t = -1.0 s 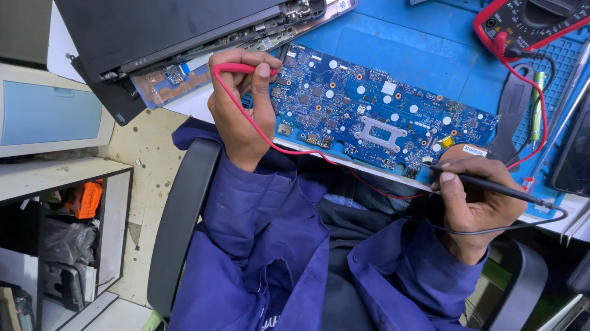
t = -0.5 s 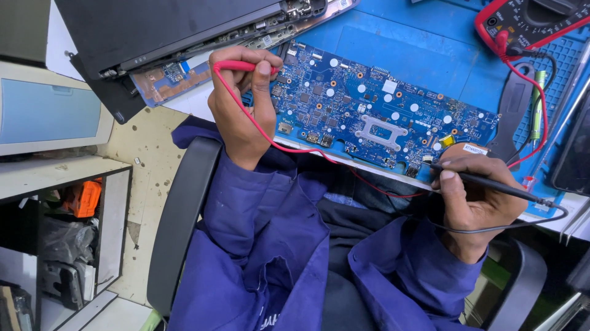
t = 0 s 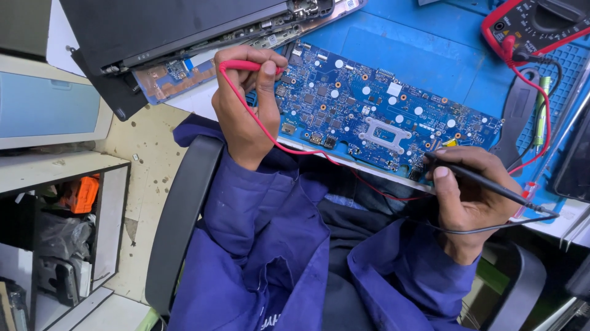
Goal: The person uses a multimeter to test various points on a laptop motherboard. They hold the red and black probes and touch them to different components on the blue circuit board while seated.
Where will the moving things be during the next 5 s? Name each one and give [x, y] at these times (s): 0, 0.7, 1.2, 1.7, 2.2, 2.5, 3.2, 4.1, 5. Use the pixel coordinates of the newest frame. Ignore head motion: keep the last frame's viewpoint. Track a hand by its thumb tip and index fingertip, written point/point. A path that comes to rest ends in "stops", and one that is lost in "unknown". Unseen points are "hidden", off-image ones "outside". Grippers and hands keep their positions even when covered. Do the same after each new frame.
black multimeter probe: [481, 180] [467, 177] [461, 175] stops
right hand: [443, 162]/[446, 155] [427, 163]/[428, 160] [423, 161]/[424, 159] stops

